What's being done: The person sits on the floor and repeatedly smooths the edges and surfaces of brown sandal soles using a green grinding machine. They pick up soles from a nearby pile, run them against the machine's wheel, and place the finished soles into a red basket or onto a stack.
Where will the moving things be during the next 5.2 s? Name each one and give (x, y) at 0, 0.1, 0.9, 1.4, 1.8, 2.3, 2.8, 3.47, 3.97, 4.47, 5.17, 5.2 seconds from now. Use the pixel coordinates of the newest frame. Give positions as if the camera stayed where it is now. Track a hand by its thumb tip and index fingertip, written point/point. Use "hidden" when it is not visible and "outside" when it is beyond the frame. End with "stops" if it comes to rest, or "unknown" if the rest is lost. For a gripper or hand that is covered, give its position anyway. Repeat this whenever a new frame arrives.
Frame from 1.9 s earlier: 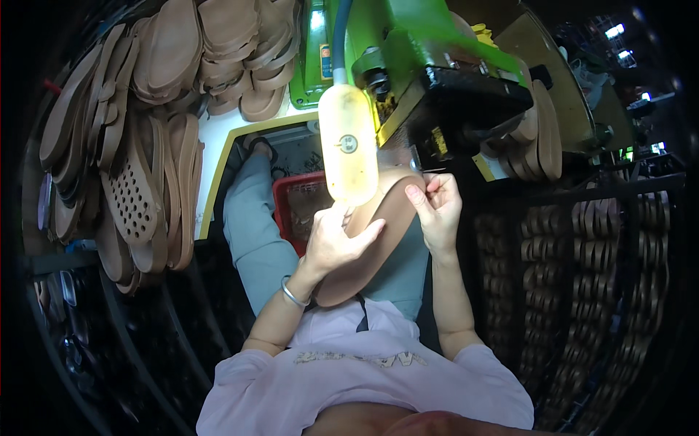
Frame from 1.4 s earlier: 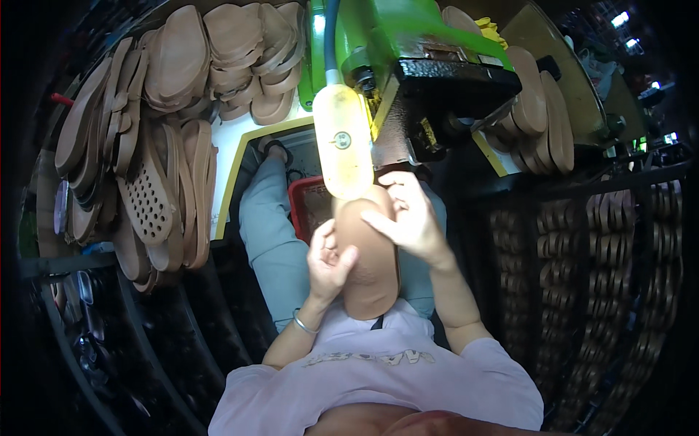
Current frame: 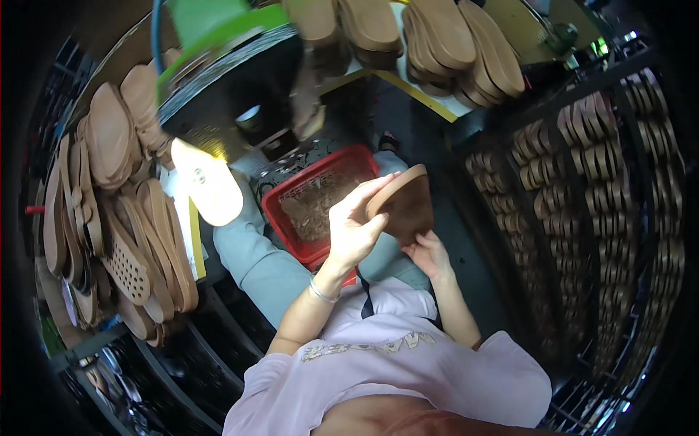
brown sandal sole: (403, 205) (413, 205) (372, 20) outside stops
brown sandal sole: (145, 100) (145, 100) (145, 100) (145, 100) (138, 92) (115, 106) (98, 102) stops
brown sandal sole: (110, 131) (110, 131) (110, 131) (110, 131) (110, 131) (110, 131) (123, 115) (144, 86) (130, 101) stops
brown sandal sole: (71, 198) (71, 198) (71, 198) (71, 198) (71, 198) (71, 198) (71, 198) (71, 198) (71, 198) (69, 184) (102, 144) (102, 144)
left hand: (390, 215)/(389, 177) (399, 216)/(402, 180) (346, 182)/(352, 173) (199, 147)/(188, 143) (160, 100)/(145, 112) (137, 96)/(147, 108) (128, 140)/(143, 132) (173, 57)/(170, 63) (111, 135)/(113, 135) (79, 191)/(75, 200) (61, 197)/(41, 210) (65, 208)/(44, 221)
right hand: (418, 235)/(413, 219) (420, 230)/(416, 214) (376, 112)/(375, 94) (329, 44)/(332, 43) (342, 149)/(337, 145) (336, 183)/(333, 181) (339, 194)/(336, 193) (350, 195)/(346, 193) (353, 198)/(350, 195) (356, 206)/(353, 202) (349, 214)/(345, 212) (349, 216)/(346, 214)

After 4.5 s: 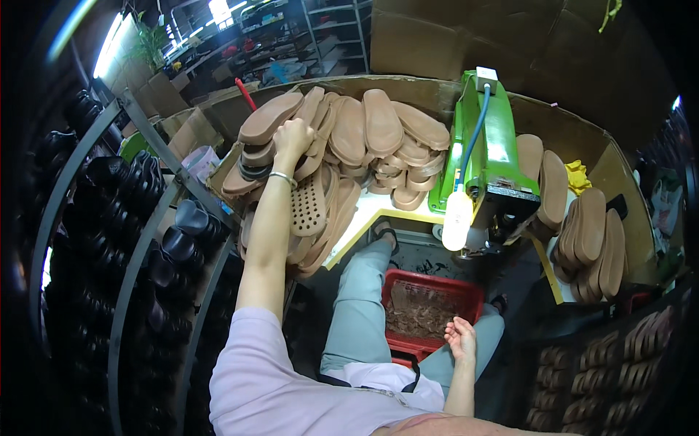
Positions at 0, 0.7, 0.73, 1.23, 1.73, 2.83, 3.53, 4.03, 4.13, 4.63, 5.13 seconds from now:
brown sandal sole with ragged edges: (319, 136) (319, 136) (319, 136) (317, 143) (324, 186) (462, 321) (486, 310) (434, 295) (431, 298) (447, 317) (471, 330)
brown sandal sole: (306, 118) (357, 130) stops
left hand: (309, 130)/(298, 130) (291, 116)/(267, 99) (285, 123)/(260, 107) (303, 140)/(293, 132) (305, 218)/(307, 201) (475, 283)/(475, 272) (449, 285)/(451, 276) (381, 279)/(386, 273) (373, 288)/(379, 283) (452, 286)/(457, 272) (448, 301)/(448, 283)
right hand: (457, 321)/(457, 318) (448, 323)/(446, 320) (447, 324)/(445, 322) (440, 326)/(438, 323) (438, 327)/(434, 325) (441, 364)/(448, 350) (534, 322)/(543, 313) (496, 291)/(506, 279) (484, 287)/(496, 273) (464, 282)/(482, 270) (496, 376)/(502, 368)

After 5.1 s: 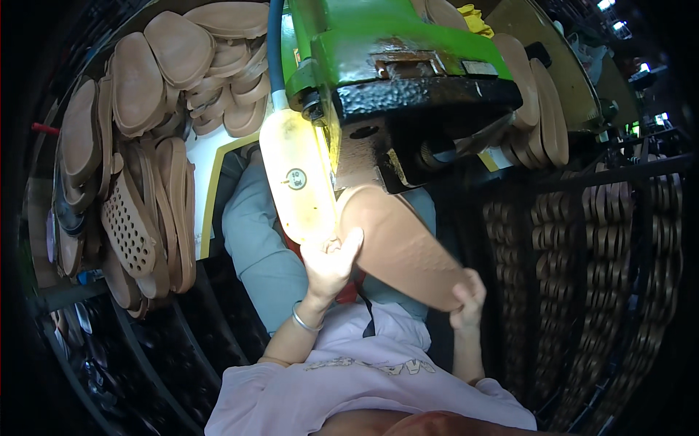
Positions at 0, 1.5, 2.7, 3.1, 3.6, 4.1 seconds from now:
brown sandal sole with ragged edges: (402, 246) (325, 242) (334, 262) (355, 264) (372, 257) (346, 251)
left hand: (357, 235)/(345, 209) (263, 261)/(255, 243) (298, 306)/(287, 293) (367, 245)/(353, 210) (356, 219)/(346, 204) (316, 232)/(295, 209)
right hand: (456, 287)/(458, 271) (420, 190)/(418, 166) (379, 202)/(388, 182) (372, 213)/(393, 191) (377, 219)/(396, 202) (373, 271)/(375, 250)

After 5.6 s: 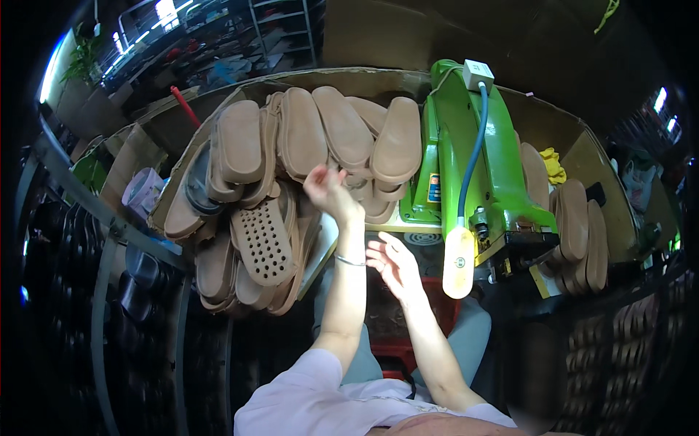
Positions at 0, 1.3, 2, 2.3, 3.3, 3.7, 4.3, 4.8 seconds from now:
brown sole with perforated underside: (263, 240) (295, 258) (417, 367) (451, 349) (476, 327) (484, 306) (422, 312) (419, 331)
left hand: (333, 171)/(323, 169) (257, 287)/(253, 263) (386, 377)/(405, 349) (418, 339)/(428, 308) (440, 309)/(441, 290) (442, 310)/(443, 292) (358, 313)/(360, 303) (388, 358)/(393, 336)
right hand: (392, 246)/(383, 234) (320, 301)/(325, 282) (445, 352)/(461, 320) (484, 365)/(488, 356) (518, 364)/(529, 352) (550, 284)/(554, 274) (491, 294)/(499, 279) (445, 293)/(453, 281)

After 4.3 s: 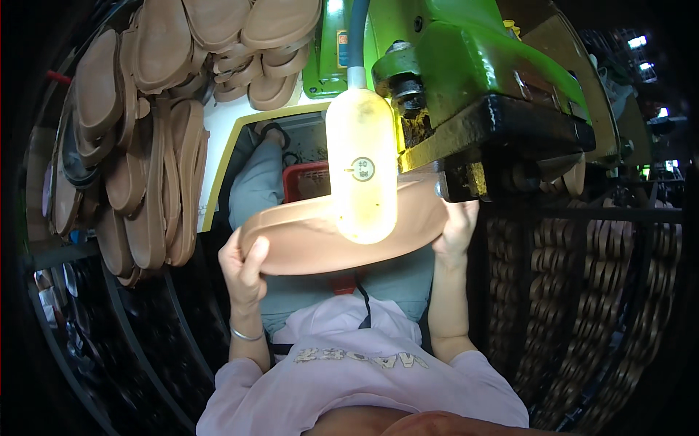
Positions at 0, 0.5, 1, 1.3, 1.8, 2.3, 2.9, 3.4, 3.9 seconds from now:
brown sole with perforated underside: (344, 227) (347, 248) (396, 253) (412, 239) (388, 225) (322, 240) (387, 224) (334, 232) (371, 221)
left hand: (263, 241)/(265, 224) (319, 285)/(321, 252) (383, 214)/(379, 195) (363, 222)/(354, 192) (317, 220)/(313, 200) (235, 252)/(233, 238) (356, 209)/(350, 194) (293, 209)/(281, 201) (341, 205)/(330, 188)
right hand: (441, 189)/(451, 167) (373, 193)/(383, 174) (388, 309)/(390, 286) (464, 279)/(468, 262) (483, 182)/(480, 171) (391, 205)/(397, 179) (484, 185)/(478, 177) (419, 204)/(418, 181) (466, 194)/(464, 181)

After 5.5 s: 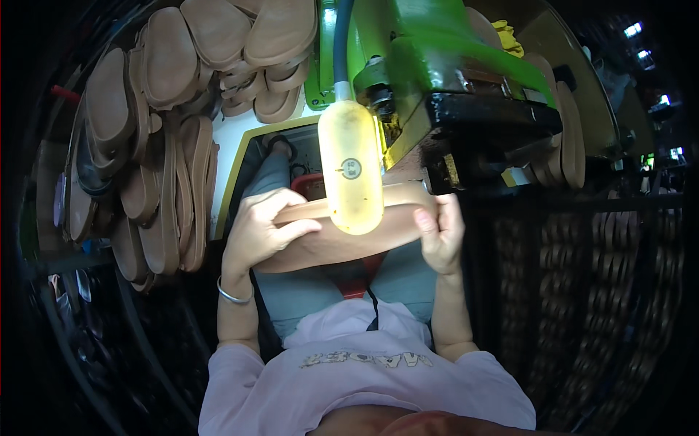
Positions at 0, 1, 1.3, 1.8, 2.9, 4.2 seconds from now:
brown sole with perforated underside: (344, 229) (351, 217) (355, 230) (347, 235) (374, 261) (392, 238)
left hand: (316, 225)/(300, 208) (294, 243)/(299, 219) (302, 232)/(295, 212) (277, 215)/(283, 197) (368, 271)/(361, 228) (396, 210)/(392, 194)
right hand: (415, 213)/(422, 192) (418, 210)/(422, 186) (435, 204)/(439, 184) (450, 201)/(446, 193) (416, 224)/(430, 201) (387, 286)/(389, 264)

